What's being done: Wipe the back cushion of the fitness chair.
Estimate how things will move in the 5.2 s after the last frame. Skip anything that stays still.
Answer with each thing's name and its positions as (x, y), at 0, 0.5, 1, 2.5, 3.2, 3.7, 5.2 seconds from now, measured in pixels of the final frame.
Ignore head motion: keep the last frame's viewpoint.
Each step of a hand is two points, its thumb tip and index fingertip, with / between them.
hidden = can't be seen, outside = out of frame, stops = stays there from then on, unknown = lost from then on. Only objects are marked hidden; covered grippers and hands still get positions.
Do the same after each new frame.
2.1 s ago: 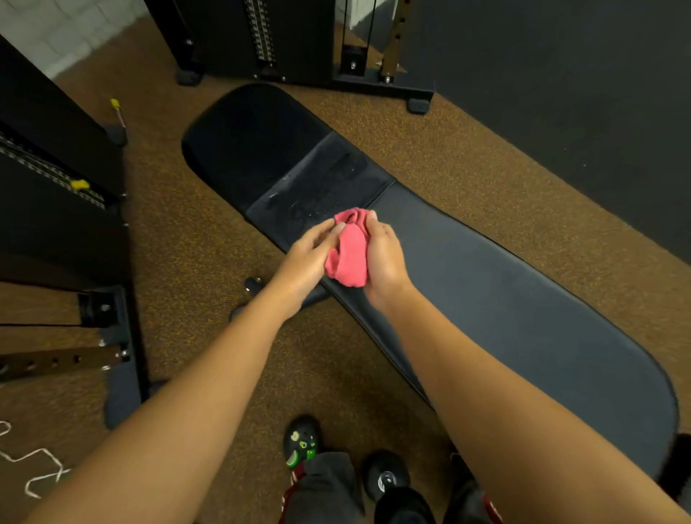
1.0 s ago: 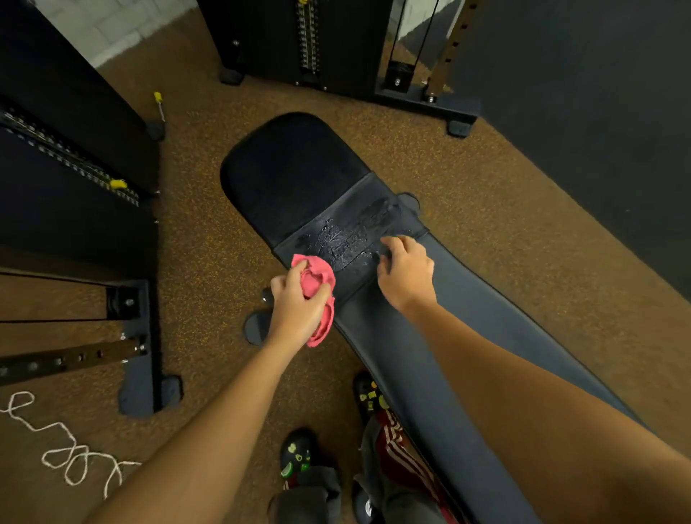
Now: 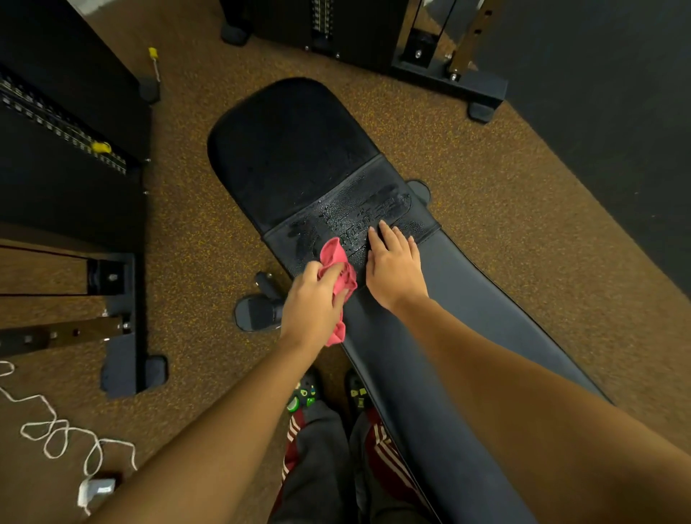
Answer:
pink cleaning cloth: (338, 283) (323, 271) (322, 267) (343, 240) (377, 229) (416, 208) (370, 220)
left hand: (344, 287)/(338, 260) (330, 274)/(324, 247) (327, 272)/(323, 245) (330, 287)/(323, 209) (333, 285)/(325, 207) (333, 285)/(325, 207) (334, 284)/(317, 203)
right hand: (372, 251)/(373, 222) (374, 255)/(375, 223) (374, 257)/(375, 225) (346, 265)/(351, 239) (377, 254)/(384, 229) (412, 224)/(429, 202) (372, 250)/(379, 222)

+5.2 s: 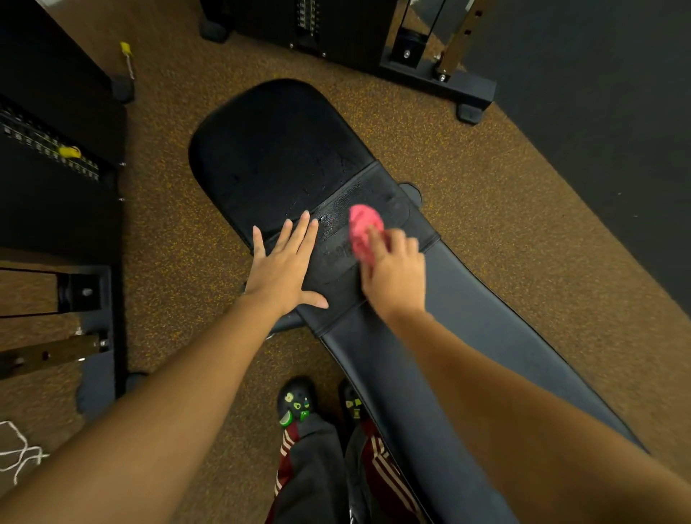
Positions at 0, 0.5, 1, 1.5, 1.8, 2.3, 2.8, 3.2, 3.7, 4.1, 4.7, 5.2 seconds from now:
pink cleaning cloth: (366, 232) (334, 252) (354, 214) (366, 185) (362, 201) (364, 208) (362, 217) (310, 228) (367, 243) (296, 251) (285, 234) (375, 209)
left hand: (330, 302)/(310, 216) (351, 303)/(324, 209) (359, 235)/(351, 180) (367, 215)/(382, 165) (354, 227)/(379, 181) (354, 233)/(382, 191) (347, 238)/(382, 201) (287, 253)/(326, 210) (361, 268)/(388, 225) (297, 283)/(302, 224) (302, 258)/(286, 208) (378, 239)/(397, 195)
right hand: (369, 264)/(376, 234) (329, 228)/(336, 233) (402, 210)/(411, 186) (395, 224)/(405, 194) (395, 225)/(405, 195) (396, 230)/(404, 196) (407, 220)/(405, 192) (402, 222)/(406, 194) (400, 218)/(405, 195) (397, 215)/(403, 196) (395, 221)/(404, 195) (401, 213)/(404, 196)

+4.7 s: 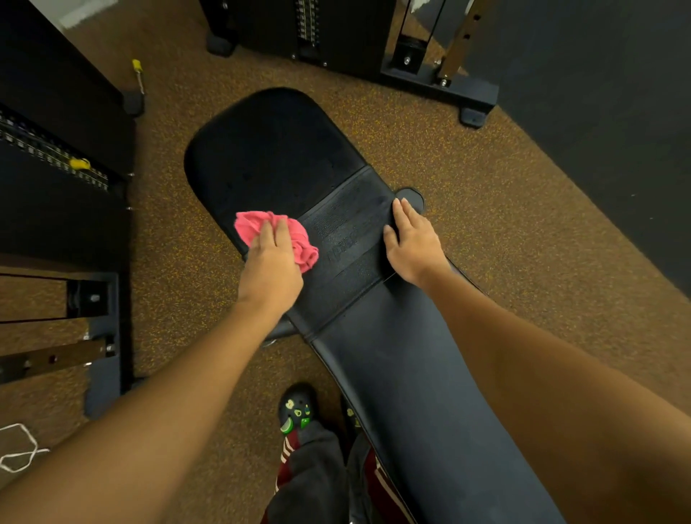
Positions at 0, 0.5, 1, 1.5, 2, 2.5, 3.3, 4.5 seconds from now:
pink cleaning cloth: (276, 238) (367, 212) (329, 227) (247, 271) (266, 227) (327, 143) (327, 135) (319, 168)
left hand: (294, 262)/(278, 212) (369, 242)/(388, 198) (317, 257)/(340, 204) (251, 297)/(252, 242) (265, 240)/(253, 191) (215, 195)/(192, 172) (218, 186)/(186, 163) (203, 181)/(181, 158)
right hand: (387, 224)/(397, 198) (393, 216)/(397, 199) (390, 211)/(398, 201) (317, 210)/(331, 192) (248, 198)/(243, 204) (310, 137)/(339, 109) (317, 154)/(327, 122) (302, 183)/(324, 156)

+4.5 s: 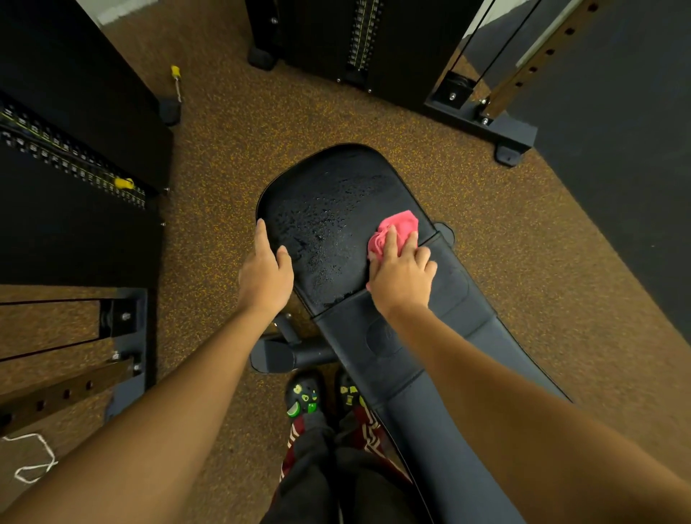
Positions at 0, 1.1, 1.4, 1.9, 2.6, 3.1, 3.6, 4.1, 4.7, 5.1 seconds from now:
pink cleaning cloth: (393, 237) (345, 276) (339, 271) (348, 272) (328, 260) (334, 285) (304, 239) (276, 200) (315, 177) (328, 191)
left hand: (281, 245)/(258, 217) (269, 265)/(252, 241) (307, 258)/(302, 244) (353, 286)/(354, 253) (327, 280)/(331, 252) (323, 316)/(334, 291) (304, 268)/(302, 244) (278, 202)/(267, 176) (315, 183)/(308, 156) (318, 211)/(321, 185)
right hand: (376, 251)/(398, 223) (325, 289)/(347, 256) (329, 264)/(339, 251) (401, 226)/(388, 219) (414, 246)/(441, 225) stops

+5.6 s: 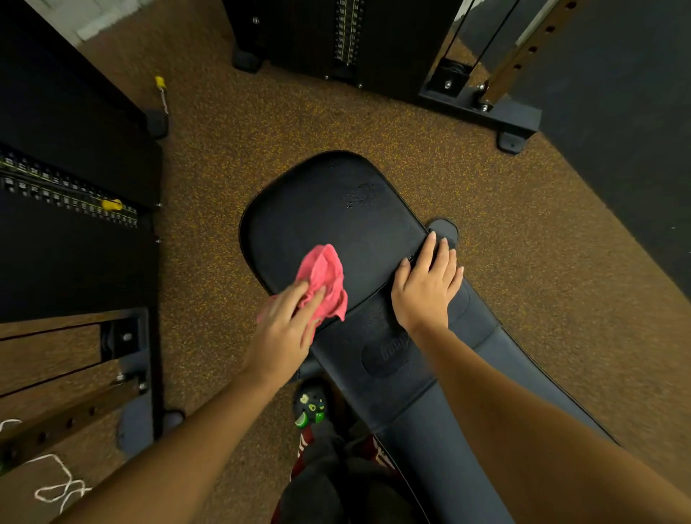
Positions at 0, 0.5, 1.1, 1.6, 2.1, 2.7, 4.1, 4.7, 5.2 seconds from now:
pink cleaning cloth: (321, 284) (278, 231) (346, 174) (346, 174) (373, 195) (412, 233) (330, 312) outside outside
left hand: (311, 318)/(319, 292) (279, 239)/(266, 210) (280, 208)/(285, 200) (294, 218)/(279, 192) (292, 221)/(277, 195) (306, 230)/(294, 202) (379, 350)/(341, 293) outside outside
right hand: (408, 260)/(435, 234) (384, 250)/(417, 217) (330, 188)/(339, 148) (329, 186)/(339, 151) (352, 202)/(377, 174) (399, 235)/(431, 215) (383, 235)/(328, 267) outside outside

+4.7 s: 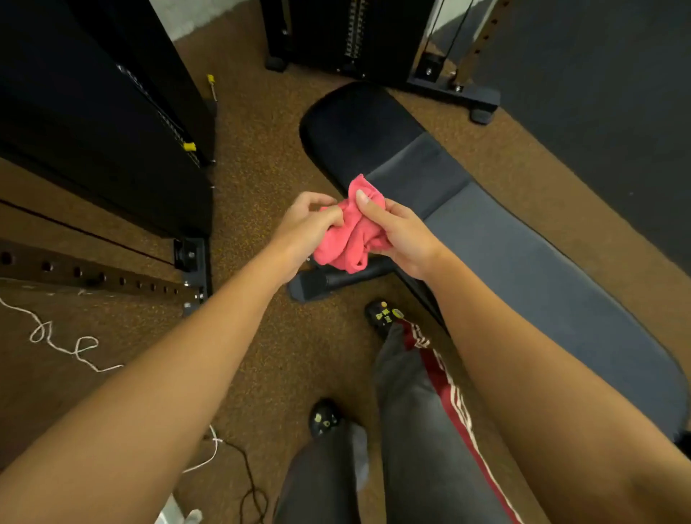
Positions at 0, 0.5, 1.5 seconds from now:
pink cleaning cloth: (352, 227) (415, 342) outside
left hand: (340, 215)/(340, 199) (435, 329)/(397, 323) outside
right hand: (356, 197)/(348, 213) (436, 306)/(395, 328) outside/(471, 517)

